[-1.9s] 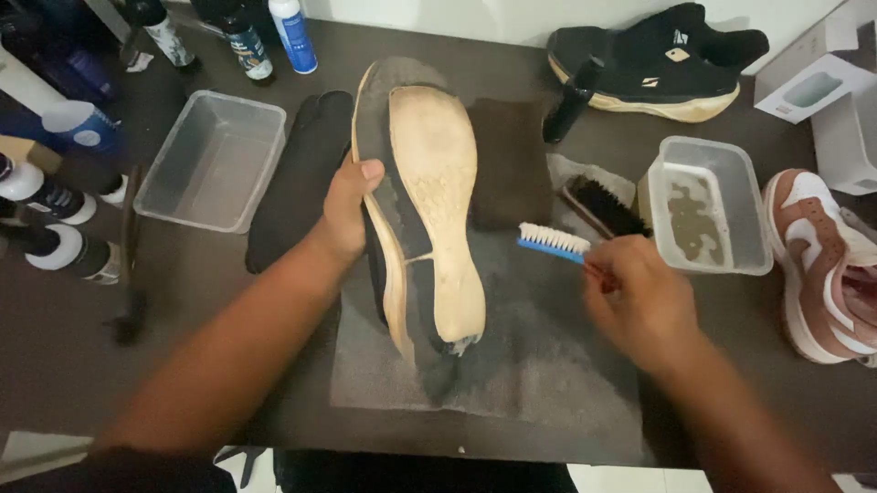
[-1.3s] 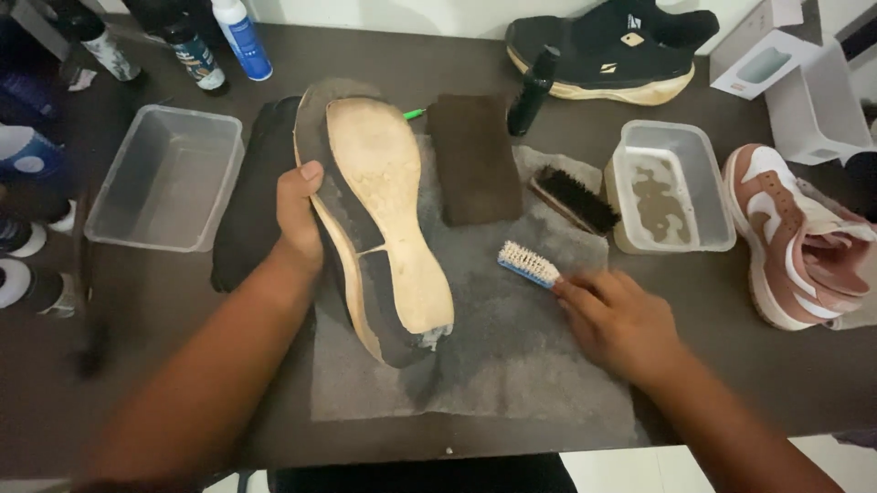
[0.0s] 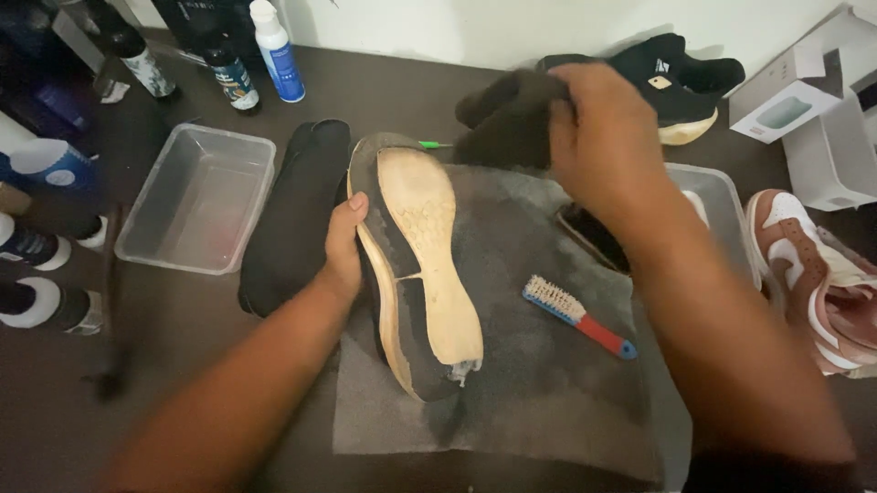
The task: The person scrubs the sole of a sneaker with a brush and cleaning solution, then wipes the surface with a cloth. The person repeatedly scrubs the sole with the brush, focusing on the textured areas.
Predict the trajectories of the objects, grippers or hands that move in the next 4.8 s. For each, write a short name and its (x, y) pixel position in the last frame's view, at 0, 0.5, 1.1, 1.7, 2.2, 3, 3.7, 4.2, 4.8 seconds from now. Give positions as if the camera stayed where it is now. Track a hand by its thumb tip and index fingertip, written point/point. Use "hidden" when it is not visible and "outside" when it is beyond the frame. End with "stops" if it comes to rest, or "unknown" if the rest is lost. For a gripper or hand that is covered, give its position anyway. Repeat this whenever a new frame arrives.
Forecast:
black sneaker with cream sole: (417, 263) (417, 261) (417, 261) (418, 262) (420, 263) (402, 251) (418, 265) (416, 256) (423, 261)
dark brown cloth: (513, 120) (537, 97) (493, 226) (486, 199) (488, 184) (427, 268) (467, 375) (500, 405) (552, 234)
left hand: (361, 199)/(356, 225) (363, 197)/(387, 205) (358, 195)/(383, 187) (360, 208)/(383, 194) (369, 209)/(383, 197) (377, 204)/(413, 196) (385, 206)/(400, 191) (376, 201)/(401, 198) (384, 200)/(409, 204)
right hand: (561, 99)/(549, 79) (600, 47)/(593, 28) (512, 283)/(504, 269) (502, 190)/(513, 169) (514, 204)/(509, 176) (460, 331)/(424, 265) (482, 410)/(463, 393) (546, 439)/(500, 397) (572, 262)/(592, 208)

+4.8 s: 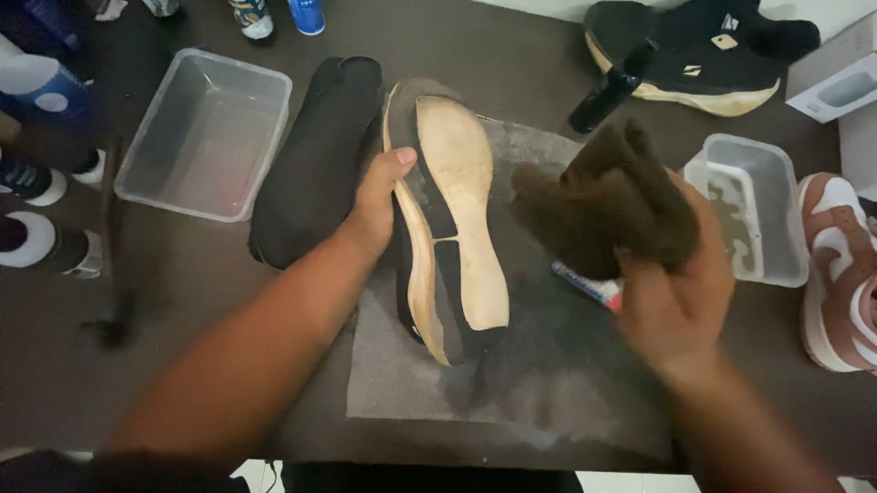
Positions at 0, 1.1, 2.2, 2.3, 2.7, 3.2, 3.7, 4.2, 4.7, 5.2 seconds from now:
black sneaker with cream sole: (447, 226) (446, 225) (439, 226) (438, 228) (443, 229) (442, 225) (440, 220) (427, 204) (510, 216) (559, 273)
dark brown cloth: (610, 205) (616, 229) (621, 217) (604, 179) (534, 151) (552, 156) stops
left hand: (409, 155)/(435, 162) (411, 156)/(443, 163) (396, 155)/(421, 158) (429, 160)/(423, 136) (409, 163)/(418, 153) (401, 161)/(414, 153) (383, 145)/(413, 142) (374, 201)/(348, 152) (310, 207)/(430, 120) (516, 213)/(556, 194)
right hand: (628, 239)/(659, 178) (646, 277)/(671, 205) (663, 233)/(685, 157) (646, 180)/(666, 113) (576, 140)/(592, 102) (544, 230)/(558, 196) (602, 311)/(619, 279) (506, 395)/(584, 262) (589, 339)/(690, 232) (664, 298)/(729, 191)

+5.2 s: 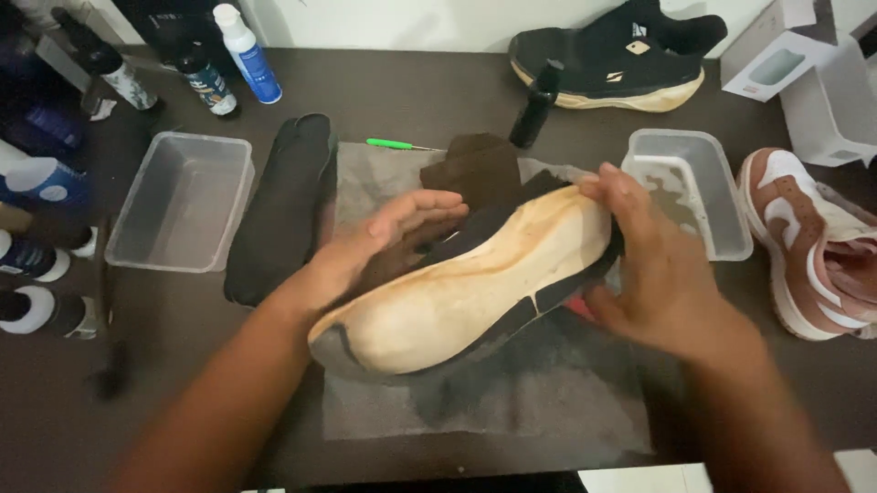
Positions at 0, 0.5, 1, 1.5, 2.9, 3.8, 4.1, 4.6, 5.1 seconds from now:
black sneaker with cream sole: (473, 274) (431, 313) (444, 271) (424, 237) (447, 263) (444, 272) (445, 272) (439, 262) (437, 260)
red and blue scrub brush: (577, 304) (577, 304) (577, 304) (577, 304) (560, 290) (554, 269) (558, 281) stops
small black bottle: (536, 105) (536, 105) (536, 105) (536, 105) (536, 105) (536, 105) (536, 105) (535, 102) (554, 96)
left hand: (387, 223)/(459, 205) (439, 253)/(469, 263) (415, 199)/(440, 211) (327, 185)/(391, 153) (428, 209)/(416, 164) (418, 212)/(415, 174) (420, 210)/(417, 176) (410, 194)/(415, 168) (412, 194)/(415, 164)
right hand: (595, 286)/(611, 179) (568, 238)/(493, 217) (556, 228)/(543, 168) (512, 353)/(521, 370) (574, 285)/(587, 248) (532, 279)/(560, 246) (562, 229)/(576, 192) (523, 112)/(561, 73) (535, 118)/(548, 83)

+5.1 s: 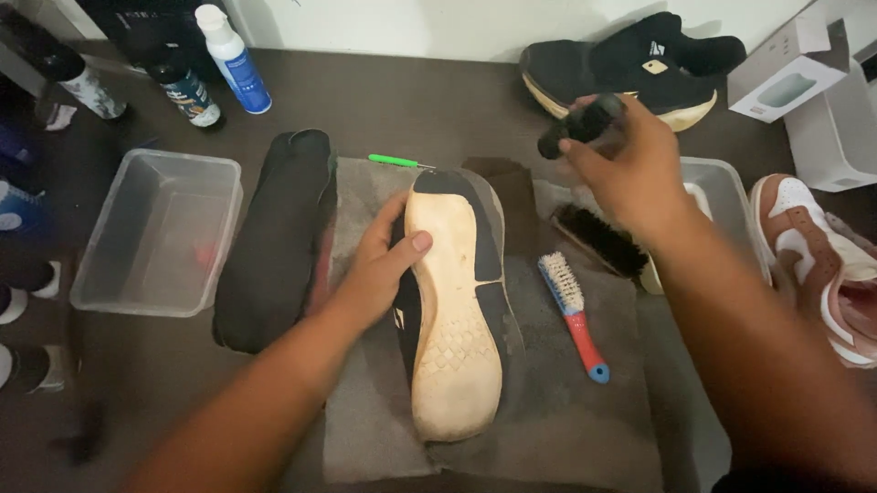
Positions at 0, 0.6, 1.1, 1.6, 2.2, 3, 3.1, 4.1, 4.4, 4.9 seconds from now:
small black bottle: (581, 127) (641, 225) (635, 230) (636, 230) (638, 230) (639, 231) (638, 230) (641, 227) stops
right hand: (561, 152)/(577, 113) (649, 242)/(631, 200) (642, 257)/(618, 222) (649, 253)/(619, 225) (641, 249)/(614, 227) (647, 249)/(616, 227) (646, 248)/(614, 229) (651, 246)/(618, 218) (639, 238)/(619, 215) (642, 234)/(620, 208)

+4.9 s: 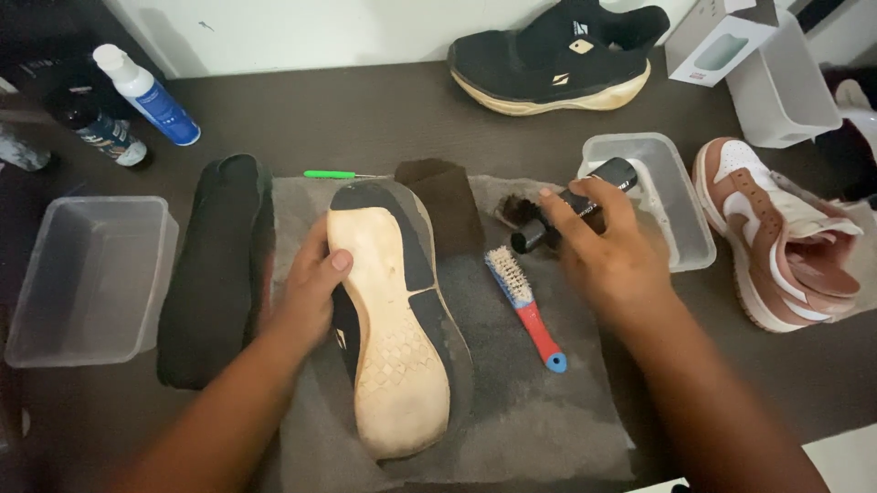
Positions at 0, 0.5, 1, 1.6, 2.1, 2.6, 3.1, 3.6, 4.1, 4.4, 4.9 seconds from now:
red and blue scrub brush: (525, 308) (525, 308) (525, 308) (525, 308) (525, 308) (522, 300) (555, 272) (678, 216) (656, 222) (649, 227) (645, 227)
small black bottle: (574, 207) (571, 206) (545, 135) (522, 136) stops
right hand: (571, 218)/(543, 196) (575, 224)/(560, 171) (536, 152)/(545, 117) (504, 149)/(519, 129) (522, 263)/(537, 243) (517, 328)/(542, 310) (559, 299)/(564, 272) (704, 237)/(691, 212) (673, 240)/(656, 222) (665, 238)/(653, 221) (663, 245)/(646, 223)

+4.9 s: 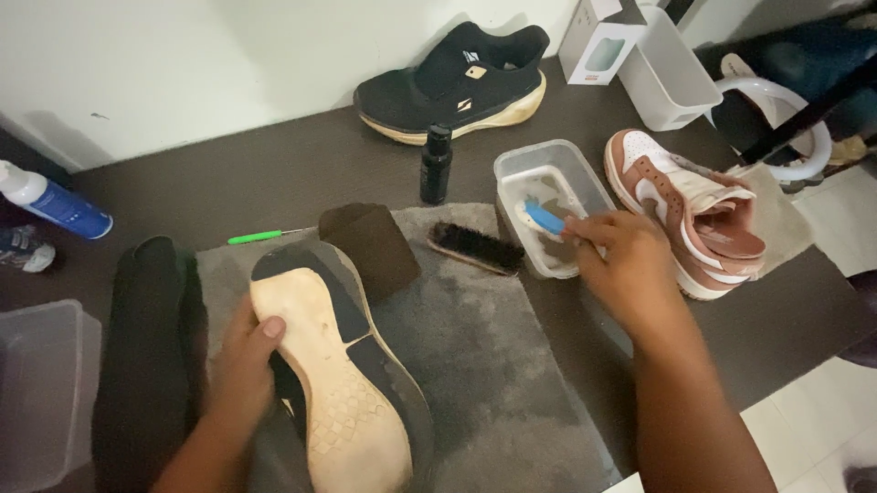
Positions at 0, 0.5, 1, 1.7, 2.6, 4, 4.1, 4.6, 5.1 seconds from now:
red and blue scrub brush: (566, 229) (564, 230) (571, 217) (583, 200) (602, 204) (591, 202) (601, 202) stops
right hand: (583, 243)/(565, 225) (581, 243)/(564, 229) (596, 234)/(577, 216) (599, 218)/(598, 195) (612, 214)/(623, 182) (603, 221)/(601, 180) (607, 218)/(625, 170) (601, 221)/(604, 182) (605, 220)/(641, 173)

